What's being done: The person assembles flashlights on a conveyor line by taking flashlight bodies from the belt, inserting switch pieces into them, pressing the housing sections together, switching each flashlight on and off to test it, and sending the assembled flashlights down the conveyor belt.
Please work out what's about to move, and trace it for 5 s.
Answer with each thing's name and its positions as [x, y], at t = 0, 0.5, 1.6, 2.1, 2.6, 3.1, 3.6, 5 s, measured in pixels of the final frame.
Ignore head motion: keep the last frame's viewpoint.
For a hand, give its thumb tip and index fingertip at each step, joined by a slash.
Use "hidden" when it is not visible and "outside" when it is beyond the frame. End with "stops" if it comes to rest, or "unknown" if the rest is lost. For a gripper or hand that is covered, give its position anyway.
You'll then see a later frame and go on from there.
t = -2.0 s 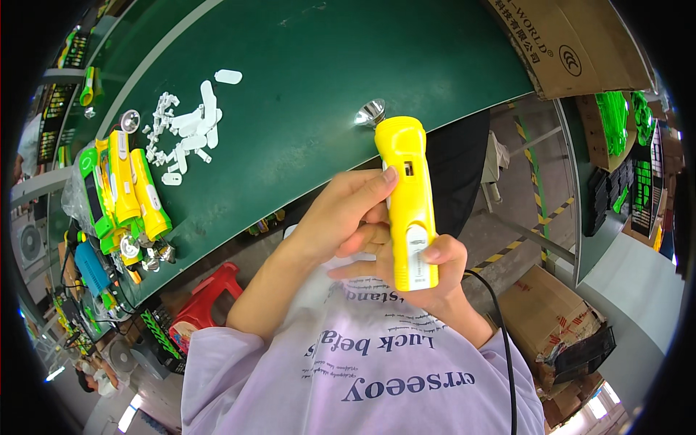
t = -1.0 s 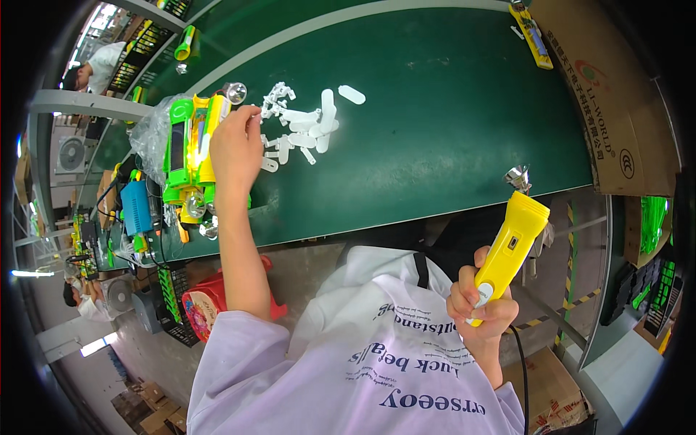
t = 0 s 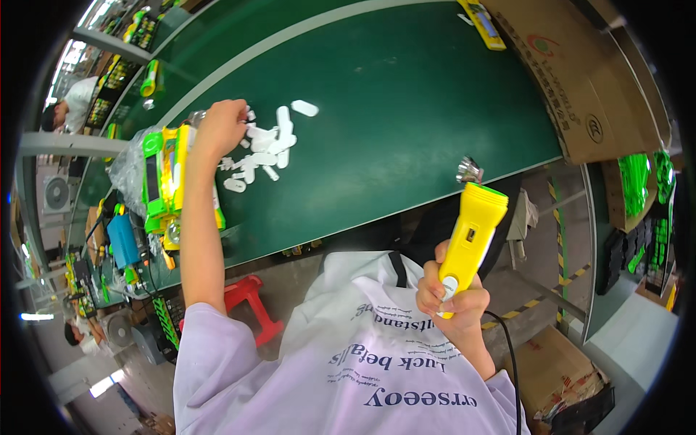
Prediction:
yellow and green flashlight: [469, 246] [449, 242] [448, 245] [441, 256] [452, 263] [491, 282] [493, 300] [452, 267]
small white switch button: hidden [392, 221] [439, 235] [430, 245] [444, 249] [488, 272] [494, 293] hidden
left hand: [233, 124]/[238, 118] [384, 213]/[384, 203] [436, 238]/[432, 220] [434, 246]/[437, 242] [449, 242]/[454, 247] [490, 269]/[497, 273] [495, 290]/[484, 298] [430, 275]/[428, 235]
right hand: [452, 309]/[438, 256] [427, 306]/[417, 255] [429, 312]/[413, 263] [429, 325]/[407, 276] [426, 320]/[413, 290] [462, 319]/[461, 295] [465, 337]/[459, 324] [443, 305]/[449, 280]

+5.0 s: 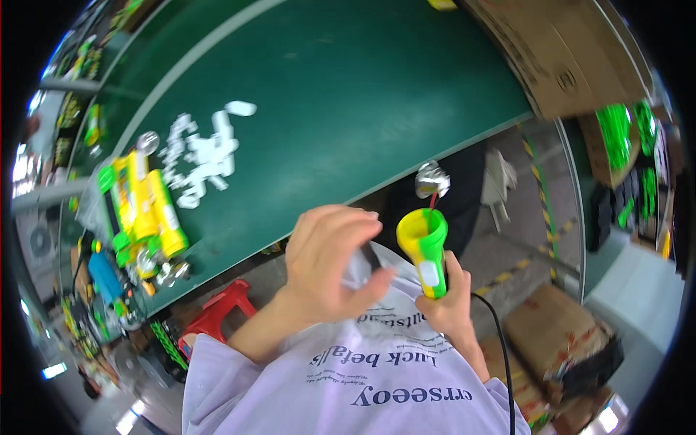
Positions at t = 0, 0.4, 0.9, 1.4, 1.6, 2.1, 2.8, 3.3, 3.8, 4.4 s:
yellow and green flashlight: [426, 252] [300, 258] [140, 65] [127, 70] stops
yellow and green flashlight: hidden outside outside outside outside outside [400, 246] [409, 219] stops
left hand: [397, 269]/[387, 227] [311, 264]/[298, 209] [148, 62]/[141, 76] outside outside outside [366, 243]/[402, 197] [384, 267]/[383, 214] [393, 265]/[387, 205] [389, 265]/[382, 207]
right hand: [423, 292]/[426, 265] [388, 222]/[356, 181] [430, 148]/[434, 125] [430, 139]/[426, 131] [428, 153]/[428, 144] [425, 146]/[423, 136] [430, 217]/[384, 202] [431, 214]/[407, 183] [432, 212]/[413, 180] [432, 215]/[407, 183]

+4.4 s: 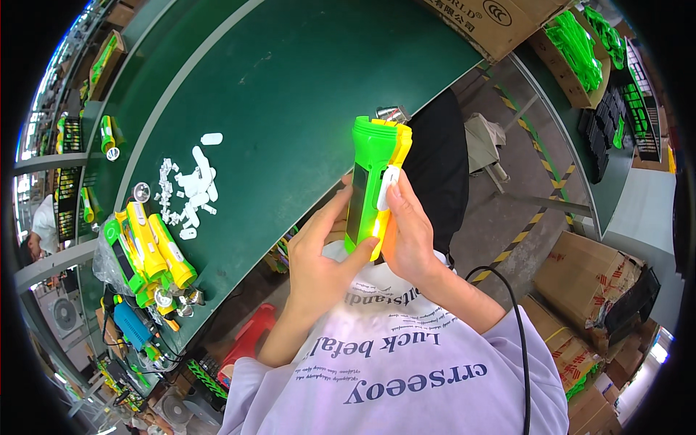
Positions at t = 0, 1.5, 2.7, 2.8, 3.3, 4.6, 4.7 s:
yellow and green flashlight: [375, 187] [404, 173] [430, 194] [430, 194] [416, 201] stops
white oval plastic piece: hidden hidden hidden hidden [301, 177] [363, 199] [379, 204]
left hand: [373, 242]/[349, 188] [403, 231]/[364, 184] [211, 173]/[208, 150] [213, 172]/[210, 148] [282, 182]/[291, 163] [357, 215]/[355, 177] [377, 221]/[374, 182]
right hand: [395, 181]/[366, 159] [380, 192]/[397, 147] [409, 227]/[412, 172] [408, 228]/[411, 173] [396, 239]/[397, 182] [390, 245]/[392, 191] [389, 244]/[392, 195]

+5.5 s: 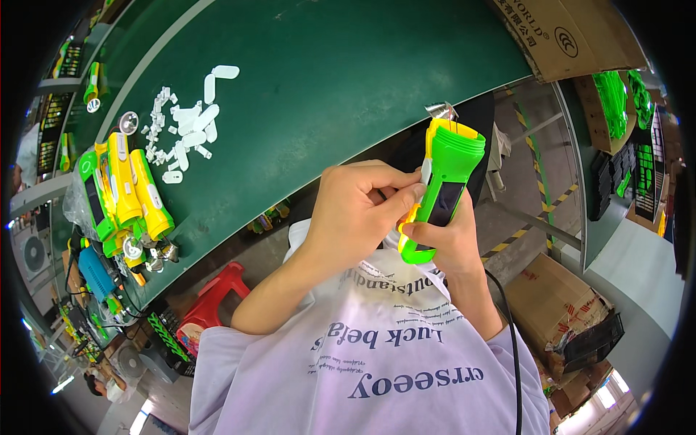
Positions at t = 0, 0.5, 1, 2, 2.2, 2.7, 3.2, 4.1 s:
yellow and green flashlight: [439, 191] [426, 202] [420, 201] [463, 175] [460, 182] [441, 188] [434, 190] [439, 193]
white oval plastic piece: [425, 174] [411, 185] [412, 179] hidden hidden hidden hidden hidden
small white switch button: hidden hidden hidden hidden hidden [341, 144] [411, 157] [433, 184]
left hand: [413, 194]/[415, 188] [425, 190]/[410, 195] [433, 181]/[404, 192] [170, 133]/[168, 125] [173, 128]/[167, 128] [355, 164]/[345, 137] [420, 161]/[409, 157] [415, 186]/[423, 176]
right hand: [404, 230]/[414, 180] [396, 233]/[402, 175] [391, 229]/[404, 191] [452, 231]/[441, 163] [443, 240]/[432, 168] [432, 256]/[413, 180] [420, 258]/[402, 186] [413, 259]/[403, 203]

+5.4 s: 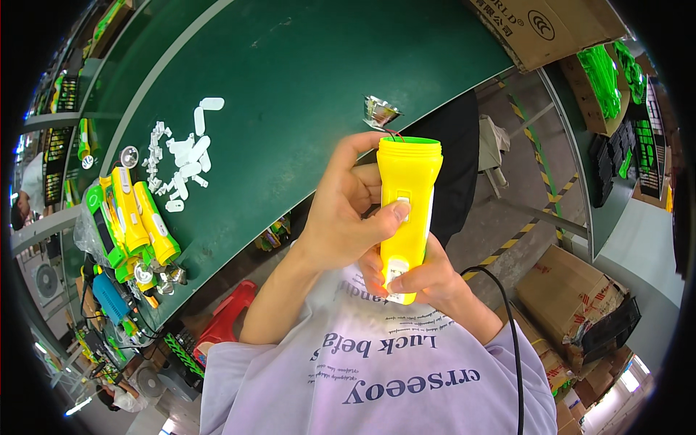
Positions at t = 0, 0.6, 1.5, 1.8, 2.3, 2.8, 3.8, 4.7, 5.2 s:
yellow and green flashlight: [406, 217] [445, 212] [482, 109] [478, 111] [452, 114] [426, 112] [447, 176] [427, 168] [407, 173]
small white switch button: [402, 207] [442, 193] hidden hidden hidden hidden hidden hidden hidden
left hand: [404, 208]/[388, 142] [446, 183]/[449, 161] [485, 69]/[482, 92] [481, 71]/[480, 90] [451, 68]/[452, 81] [326, 118]/[358, 87] [350, 260]/[315, 107] [395, 220]/[339, 86] [430, 222]/[408, 139]
right hand: [393, 289]/[374, 244] [433, 266]/[417, 226] [484, 153]/[466, 114] [478, 158]/[459, 118] [450, 161]/[442, 120] [495, 166]/[515, 109] [560, 229]/[555, 137] [547, 228]/[542, 149] [421, 225]/[417, 167]

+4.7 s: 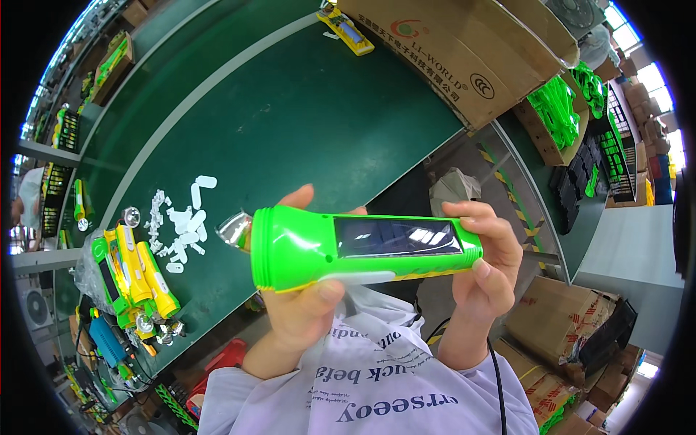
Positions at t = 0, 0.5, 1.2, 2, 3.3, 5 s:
yellow and green flashlight: [364, 249] [361, 250] [338, 293] [337, 292] [133, 132] [103, 115]
open yellow and green flashlight housing: hidden hidden hidden hidden outside [328, 1]
left hand: [334, 287]/[305, 192] [384, 282]/[364, 219] [343, 330]/[374, 266] [345, 252]/[369, 226] [163, 164]/[158, 152] [332, 4]/outside
right hand: [474, 277]/[465, 215] [380, 284]/[373, 240] [355, 339]/[338, 291] [338, 319]/[347, 312] [334, 185]/[332, 142] [353, 182]/[349, 175]

